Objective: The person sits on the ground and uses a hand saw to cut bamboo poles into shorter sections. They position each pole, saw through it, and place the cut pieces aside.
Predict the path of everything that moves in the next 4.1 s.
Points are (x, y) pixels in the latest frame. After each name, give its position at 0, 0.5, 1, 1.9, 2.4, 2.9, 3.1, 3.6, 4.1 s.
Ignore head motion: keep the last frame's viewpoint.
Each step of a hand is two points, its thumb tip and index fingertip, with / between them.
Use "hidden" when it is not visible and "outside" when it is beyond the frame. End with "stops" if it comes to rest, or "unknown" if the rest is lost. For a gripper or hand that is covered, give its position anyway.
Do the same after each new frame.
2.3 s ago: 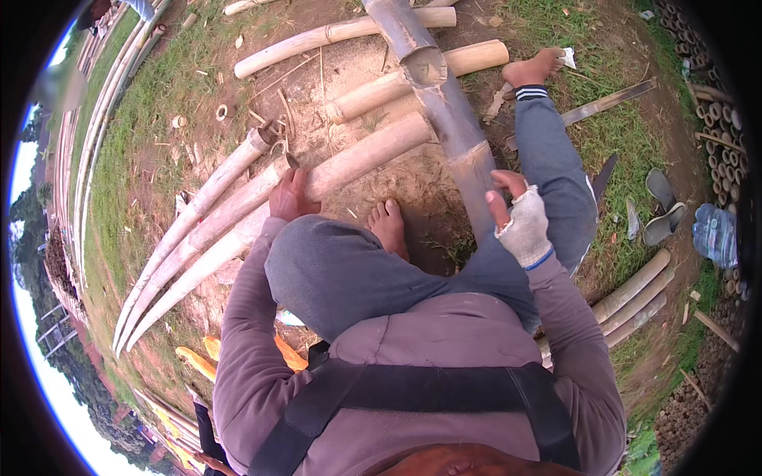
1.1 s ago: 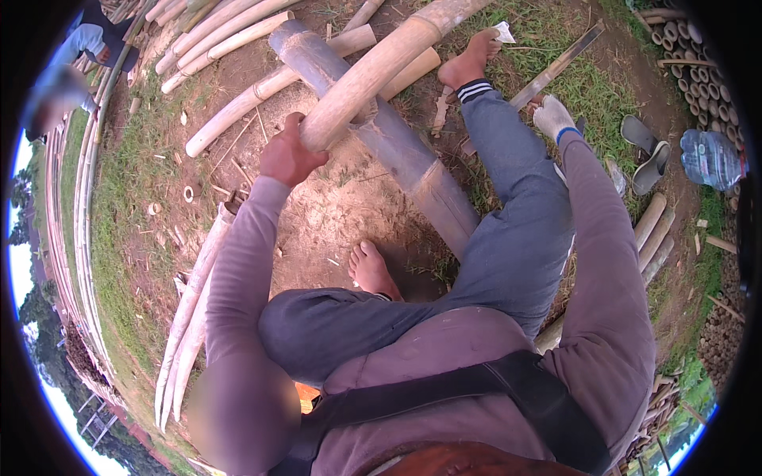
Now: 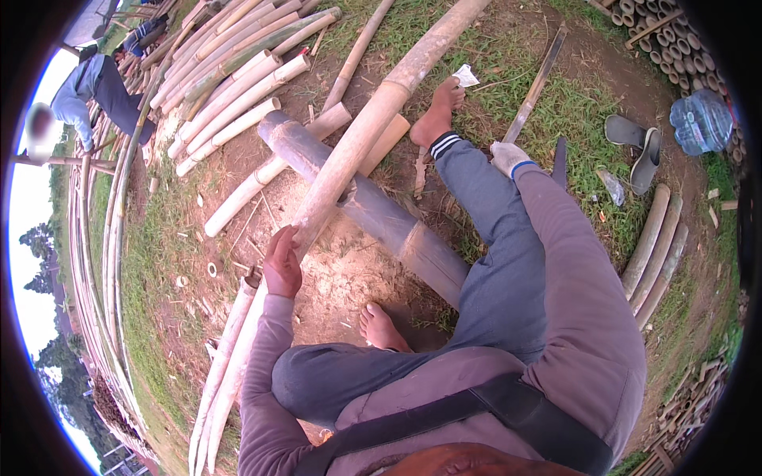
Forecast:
long pale bamboo pole: (304, 226) (319, 206) (316, 212) (351, 157) (343, 181) (324, 200) (310, 218) stops
flat bamboo measuring strip: (526, 105) (539, 91) (475, 52) (422, 54) (412, 62) (365, 117) (355, 131) (350, 134) (346, 141)
hand saw with orange handle: (560, 169) (560, 169) (560, 169) (543, 209) (555, 228) (590, 198) (562, 224) (395, 260) (372, 243)
left hand: (287, 247)/(296, 227) (328, 225)/(326, 212) (415, 156)/(393, 137) (363, 141)/(346, 118) (359, 134)/(341, 123) (352, 145)/(335, 132) (337, 165)/(322, 149) (328, 165)/(314, 154) (327, 165)/(315, 154)
right hand: (498, 158)/(501, 153) (518, 105)/(532, 91) (445, 161)/(451, 144) (533, 234)/(533, 235) (547, 262)/(550, 260) (602, 258)/(603, 245) (612, 283)/(612, 263) (440, 310)/(443, 297) (406, 285)/(411, 273)

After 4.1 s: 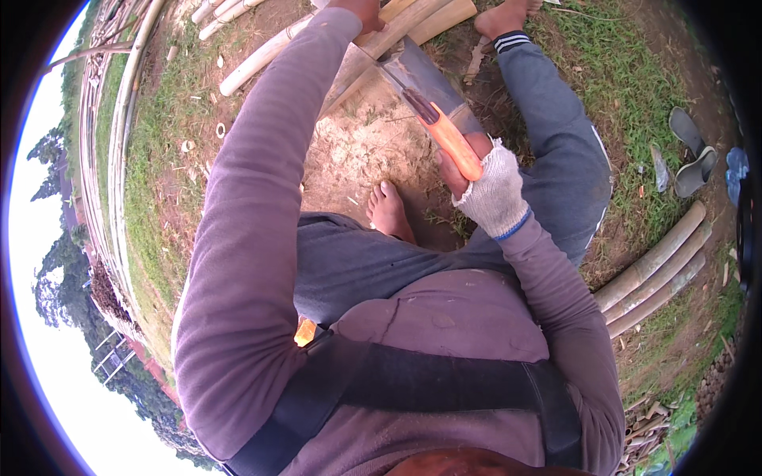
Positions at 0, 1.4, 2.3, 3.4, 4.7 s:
long pale bamboo pole: (341, 79) (345, 77) (315, 93) (272, 160) (270, 156)
flat bamboo measuring strip: (402, 6) (400, 3) (625, 87) (582, 30) (582, 30)
hand saw with orange handle: (414, 102) (447, 141) (389, 62) (371, 78) (414, 143)
left hand: (373, 30)/(361, 17) (367, 29)/(359, 14) (558, 86)/(543, 32) (321, 124)/(304, 100) (316, 136)/(299, 112)
right hand: (441, 160)/(451, 149) (468, 205)/(478, 197) (433, 123)/(439, 113) (388, 123)/(401, 95) (451, 228)/(461, 190)

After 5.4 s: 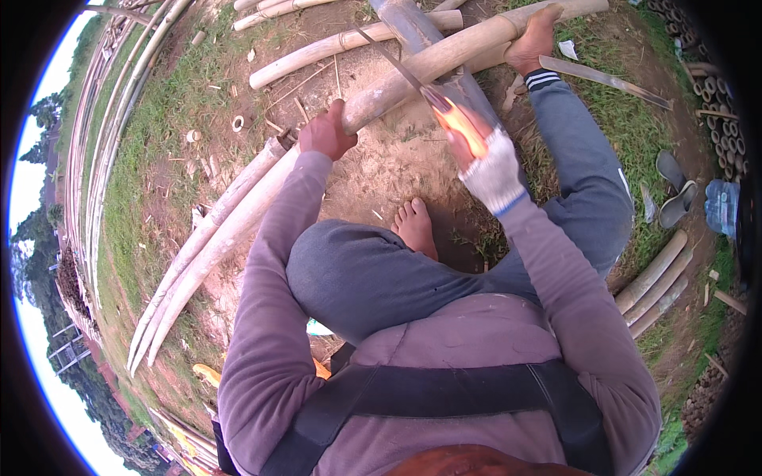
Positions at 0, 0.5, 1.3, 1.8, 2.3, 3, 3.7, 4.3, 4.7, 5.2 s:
hand saw with orange handle: (423, 88) (435, 106) (431, 101) (420, 86) (412, 71) (459, 140) (438, 112) (408, 69) (459, 143) (473, 158)
right hand: (450, 132)/(461, 111) (468, 157)/(473, 134) (466, 152)/(470, 128) (450, 130)/(458, 110) (437, 117)/(444, 101) (493, 200)/(497, 168) (467, 165)/(474, 143) (440, 114)/(452, 102) (496, 204)/(497, 177) (508, 219)/(507, 190)

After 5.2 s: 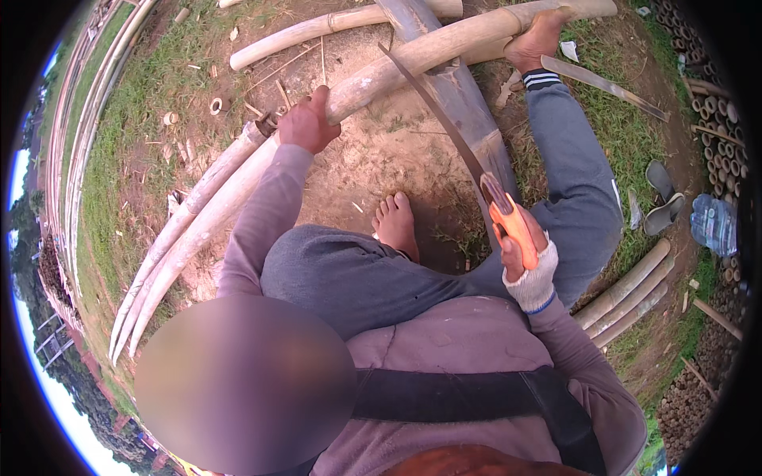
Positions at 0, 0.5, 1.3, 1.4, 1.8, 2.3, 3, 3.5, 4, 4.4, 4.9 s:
hand saw with orange handle: (469, 159) (472, 169) (402, 51) (427, 92) (401, 48) (407, 53) (426, 95) (415, 79) (409, 69) (445, 117) (443, 116)
right hand: (500, 228)/(501, 196) (498, 237)/(502, 204) (420, 84)/(437, 83) (452, 135)/(462, 119) (423, 85)/(440, 77) (424, 83)/(435, 73) (452, 146)/(460, 123) (439, 128)/(451, 114) (428, 108)/(438, 93) (473, 172)/(483, 145) (467, 181)/(479, 168)

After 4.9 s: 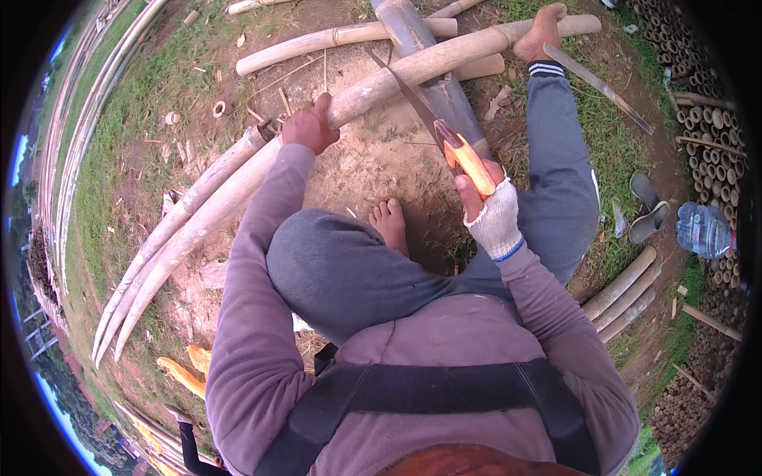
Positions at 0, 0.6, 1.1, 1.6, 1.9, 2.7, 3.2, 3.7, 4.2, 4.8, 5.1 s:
hand saw with orange handle: (433, 124) (395, 70) (395, 64) (399, 69) (456, 166) (397, 72) (395, 66) (397, 75) (399, 74) (394, 64) (428, 126)
right hand: (455, 182)/(466, 171) (412, 105)/(435, 111) (409, 95)/(429, 100) (410, 96)/(431, 104) (486, 231)/(492, 221) (411, 104)/(430, 105) (407, 93)/(427, 100) (412, 107)/(429, 114) (418, 111)/(434, 117) (411, 93)/(431, 97) (456, 181)/(465, 177)

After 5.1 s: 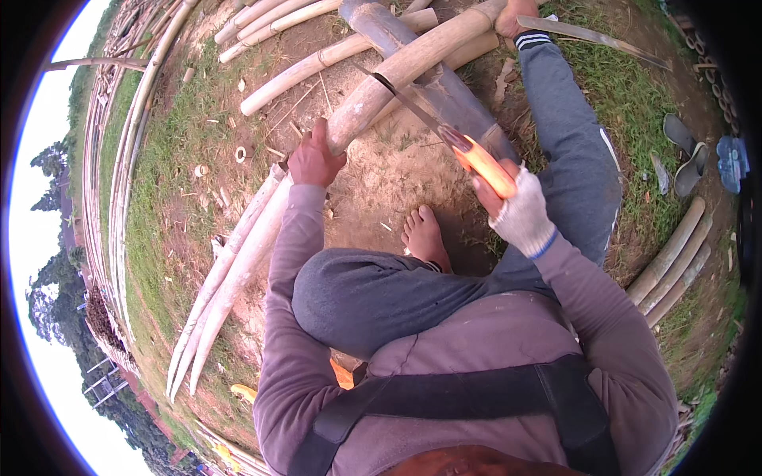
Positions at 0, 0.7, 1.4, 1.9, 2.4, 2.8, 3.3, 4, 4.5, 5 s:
long pale bamboo pole: (286, 188) (287, 191) (280, 197) (308, 236) (323, 223) (413, 188) (392, 212) (392, 212) (307, 233) (299, 229)
short bamboo section: hidden hidden hidden (465, 24) (471, 28) (621, 83) (670, 310) (669, 301) (682, 258) (682, 258)
hand saw with orange handle: (436, 126) (390, 73) (445, 133) (433, 139) (442, 155) (442, 155) (442, 155) (442, 155) (446, 152) (565, 120)
left hand: (341, 153)/(322, 121) (343, 148)/(324, 116) (343, 152)/(321, 119) (384, 191)/(371, 158) (392, 210)/(375, 171) (372, 195)/(348, 166) (362, 191)/(339, 162) (363, 206)/(340, 174) (356, 213)/(340, 185) (342, 206)/(325, 178)
right hand: (472, 181)/(483, 174) (418, 113)/(437, 112) (476, 186)/(488, 179) (454, 202)/(469, 176) (445, 17)/(460, 44) (607, 55)/(578, 57) (641, 308)/(648, 317) (649, 301)/(657, 306) (445, 224)/(460, 207) (558, 211)/(560, 204)

